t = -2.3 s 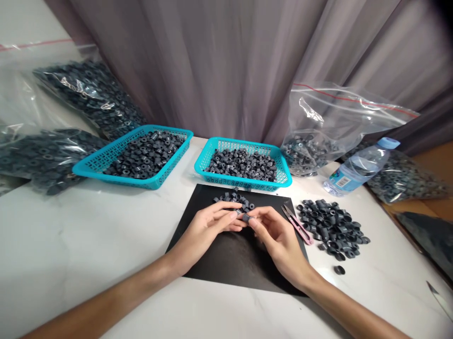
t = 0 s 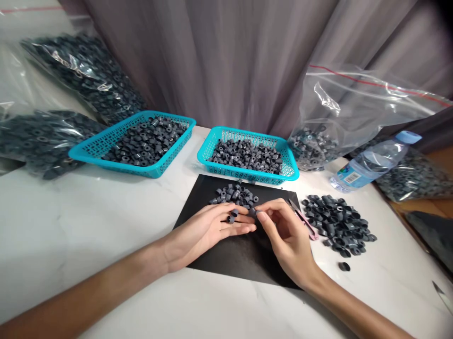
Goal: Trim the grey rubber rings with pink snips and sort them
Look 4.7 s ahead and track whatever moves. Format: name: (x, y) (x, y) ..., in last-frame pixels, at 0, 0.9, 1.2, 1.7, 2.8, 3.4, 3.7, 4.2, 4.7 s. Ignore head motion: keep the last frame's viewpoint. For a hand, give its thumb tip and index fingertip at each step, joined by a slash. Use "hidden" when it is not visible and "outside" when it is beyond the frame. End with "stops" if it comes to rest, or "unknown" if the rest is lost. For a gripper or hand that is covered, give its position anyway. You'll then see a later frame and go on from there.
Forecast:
handful of grey rubber rings: (232, 217) (234, 221) (234, 222) (239, 230) (234, 231) (242, 234) (232, 231) (218, 216) (233, 232)
left hand: (238, 206)/(252, 211) (235, 199)/(248, 213) (234, 202)/(249, 213) (240, 210)/(255, 221) (238, 209)/(252, 218) (241, 207)/(259, 230) (243, 210)/(242, 233) (236, 200)/(221, 220) (246, 209)/(247, 230)
right hand: (262, 215)/(258, 214) (254, 225)/(245, 223) (257, 221)/(249, 220) (252, 227)/(239, 218) (250, 231)/(244, 222) (265, 211)/(256, 205) (261, 205)/(252, 192) (263, 206)/(258, 203) (246, 232)/(237, 226)

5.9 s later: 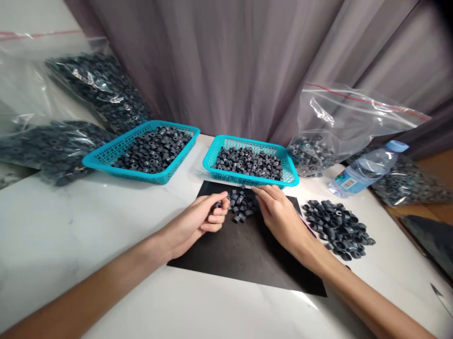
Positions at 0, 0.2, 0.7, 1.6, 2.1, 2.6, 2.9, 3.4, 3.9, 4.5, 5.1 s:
handful of grey rubber rings: (217, 205) (225, 226) (227, 232) (227, 234) (231, 231) (229, 227) (226, 219) (229, 221) (229, 214) (234, 232) (235, 234)
grey rubber ring: hidden hidden hidden hidden (243, 222) (248, 221) (248, 221) (250, 221) (250, 215) (248, 219) (246, 227)
left hand: (231, 195)/(224, 210) (235, 203)/(238, 220) (239, 209)/(245, 229) (246, 215)/(242, 235) (245, 210)/(250, 224) (250, 214)/(250, 226) (247, 217)/(243, 224) (249, 220)/(245, 225) (247, 213)/(242, 220) (246, 215)/(250, 227) (247, 222)/(252, 231)
right hand: (262, 201)/(247, 190) (245, 219)/(233, 217) (257, 200)/(246, 197) (249, 194)/(246, 194) (246, 230)/(243, 219) (252, 225)/(249, 215) (253, 224)/(250, 216) (252, 225)/(249, 216) (256, 218)/(252, 212) (255, 223)/(252, 222) (259, 218)/(254, 214)

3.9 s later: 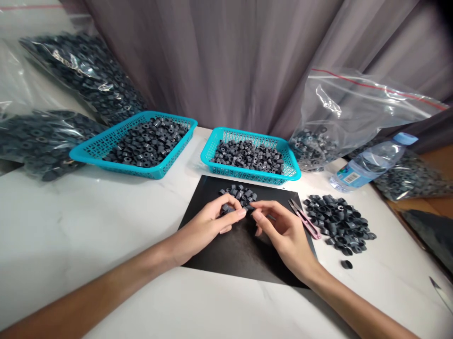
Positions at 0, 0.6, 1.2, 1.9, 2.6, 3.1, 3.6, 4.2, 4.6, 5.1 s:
handful of grey rubber rings: (227, 210) (232, 228) (234, 231) (232, 233) (223, 216) (217, 209) (218, 212) (223, 218) (226, 222) (230, 227)
grey rubber ring: (250, 211) (247, 215) (245, 224) hidden hidden hidden hidden hidden hidden hidden
grey rubber ring: hidden hidden hidden hidden (241, 220) (241, 215) (241, 214) (248, 217) (254, 213) (253, 218)
left hand: (246, 209)/(241, 217) (246, 211)/(249, 223) (247, 219)/(252, 228) (243, 220)/(244, 230) (241, 203)/(238, 221) (236, 192)/(225, 211) (241, 207)/(233, 226) (251, 222)/(248, 218) (244, 204)/(249, 215) (244, 210)/(245, 229)
right hand: (256, 214)/(251, 207) (255, 220)/(251, 218) (259, 214)/(254, 210) (248, 233)/(240, 226) (251, 223)/(244, 211) (249, 226)/(240, 227) (255, 225)/(242, 224) (256, 224)/(254, 221) (261, 222)/(261, 217) (262, 227)/(261, 221)

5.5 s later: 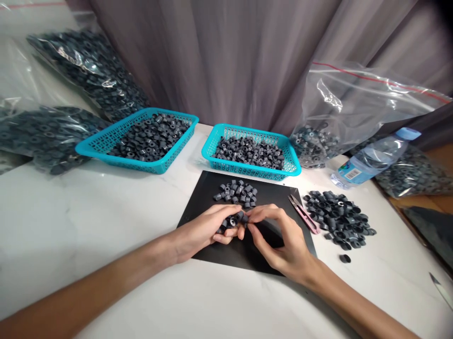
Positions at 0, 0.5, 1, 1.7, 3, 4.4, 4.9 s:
handful of grey rubber rings: (229, 222) (229, 222) (234, 226) (233, 225) (234, 231) stops
left hand: (245, 205)/(245, 223) (246, 203)/(250, 221) (249, 205)/(248, 222) (248, 203)/(249, 216) (243, 210)/(243, 227) (250, 209)/(247, 229) (251, 208)/(252, 232)
right hand: (255, 230)/(254, 223) (258, 232)/(256, 227) (252, 240)/(245, 237) (259, 236)/(256, 239) (248, 234)/(248, 223) (240, 244)/(239, 234) (243, 226)/(242, 227)

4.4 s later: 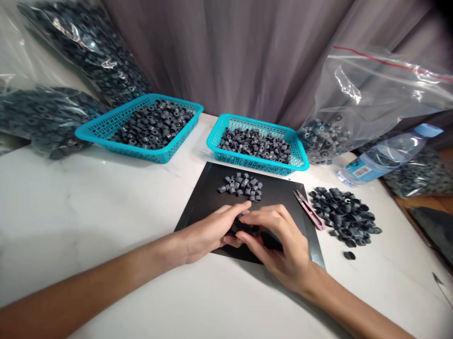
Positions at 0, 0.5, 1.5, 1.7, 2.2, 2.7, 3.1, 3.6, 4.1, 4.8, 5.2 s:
handful of grey rubber rings: (239, 227) (238, 226) (242, 224) (240, 224) (241, 217) (240, 216) (239, 210) (235, 218) (239, 217) (238, 223) (240, 222)
left hand: (256, 201)/(252, 222) (256, 200)/(257, 224) (259, 200)/(259, 226) (254, 209)/(260, 226) (253, 197)/(253, 214) (255, 199)/(249, 217) (254, 198)/(248, 214) (247, 199)/(249, 209) (253, 199)/(254, 215) (251, 201)/(252, 207) (256, 196)/(261, 213)
right hand: (245, 236)/(246, 226) (248, 219)/(247, 219) (266, 208)/(265, 206) (264, 206)/(264, 206) (260, 206)/(260, 209) (259, 208)/(257, 212) (265, 203)/(264, 206) (249, 223)/(245, 219) (258, 205)/(255, 203) (250, 220)/(247, 214) (254, 206)/(248, 204)

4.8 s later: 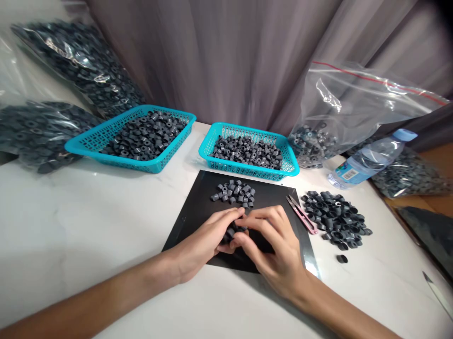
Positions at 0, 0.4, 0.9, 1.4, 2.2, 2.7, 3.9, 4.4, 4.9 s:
handful of grey rubber rings: (232, 233) (233, 231) (232, 231) (229, 229) (228, 229) (227, 230) hidden (224, 224) (226, 228)
grey rubber ring: hidden hidden hidden (249, 210) (246, 207) (245, 208) (245, 211) (244, 210) (240, 215)
left hand: (244, 210)/(246, 216) (248, 205)/(254, 221) (249, 208)/(249, 225) (246, 202)/(244, 225) (246, 202)/(242, 223) (248, 203)/(240, 225) (248, 201)/(228, 221) (247, 199)/(236, 220) (242, 201)/(242, 221)
right hand: (242, 230)/(239, 224) (246, 215)/(241, 213) (245, 217)/(241, 218) (256, 209)/(252, 207) (250, 216)/(247, 208) (250, 214)/(245, 206) (250, 213)/(243, 207) (250, 214)/(244, 207) (247, 219)/(240, 212)

